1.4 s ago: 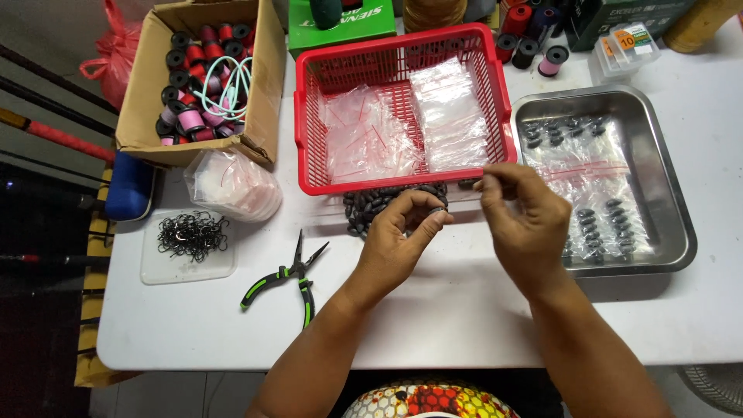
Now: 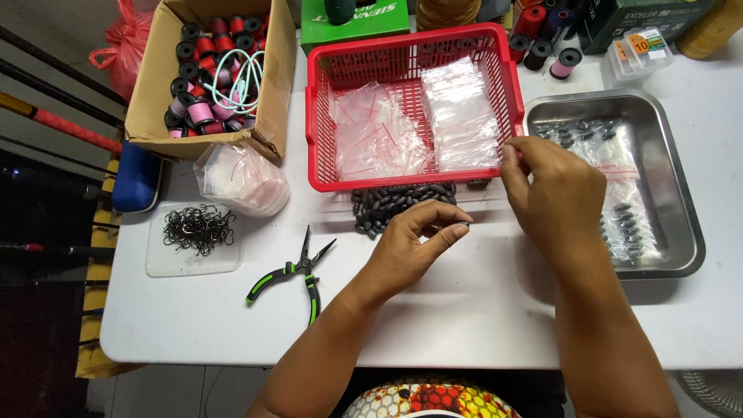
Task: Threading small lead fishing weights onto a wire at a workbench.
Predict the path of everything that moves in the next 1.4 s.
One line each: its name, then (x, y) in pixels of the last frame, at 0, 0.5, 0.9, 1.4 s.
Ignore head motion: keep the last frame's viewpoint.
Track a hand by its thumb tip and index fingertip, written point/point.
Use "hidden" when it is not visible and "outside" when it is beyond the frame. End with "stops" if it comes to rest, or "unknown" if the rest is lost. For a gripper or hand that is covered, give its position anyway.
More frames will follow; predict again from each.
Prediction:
small dark lead weight: (466, 223) (451, 214) (447, 213) (440, 231)
thin wire: (490, 180) (463, 208) (450, 207) (467, 207)
left hand: (466, 226)/(469, 217) (447, 208)/(462, 208) (444, 206)/(458, 217) (444, 237)/(443, 230)
right hand: (509, 149)/(508, 150) (464, 209)/(460, 197) (452, 217)/(450, 197) (484, 203)/(490, 188)

